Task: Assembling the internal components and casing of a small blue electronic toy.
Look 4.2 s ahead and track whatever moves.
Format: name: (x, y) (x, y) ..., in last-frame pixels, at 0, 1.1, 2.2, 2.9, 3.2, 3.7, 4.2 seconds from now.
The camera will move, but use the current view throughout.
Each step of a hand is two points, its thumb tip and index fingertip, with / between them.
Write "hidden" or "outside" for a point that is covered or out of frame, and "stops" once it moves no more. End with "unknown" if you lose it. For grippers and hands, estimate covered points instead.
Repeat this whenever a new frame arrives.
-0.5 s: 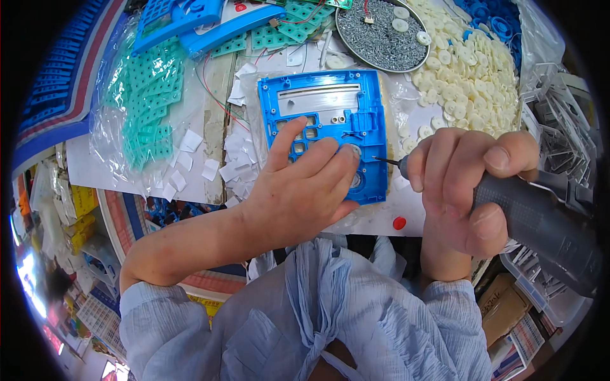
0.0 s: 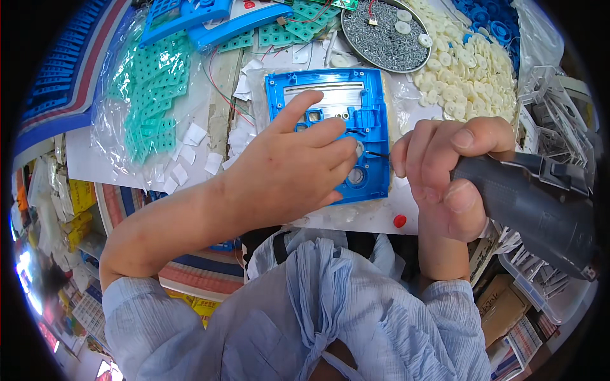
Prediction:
dark grey electric screwdriver: (510, 205) (469, 237) (588, 190) stops
clear plastic bag: (151, 97) (151, 97) (95, 110) (111, 103) (79, 65) hidden hidden
bunch of green rubber keypads: (154, 90) (154, 90) (154, 90) (106, 111) (96, 54) (102, 71) (62, 125)
left hand: (325, 198)/(346, 163) (319, 186)/(334, 169) (198, 73)/(188, 59) (79, 108)/(81, 108) unknown
right hand: (453, 197)/(462, 118) (356, 187)/(387, 170) (459, 188)/(479, 155) (134, 140)/(118, 97) (149, 83)/(127, 61) (175, 53)/(151, 44) (122, 64)/(127, 50)

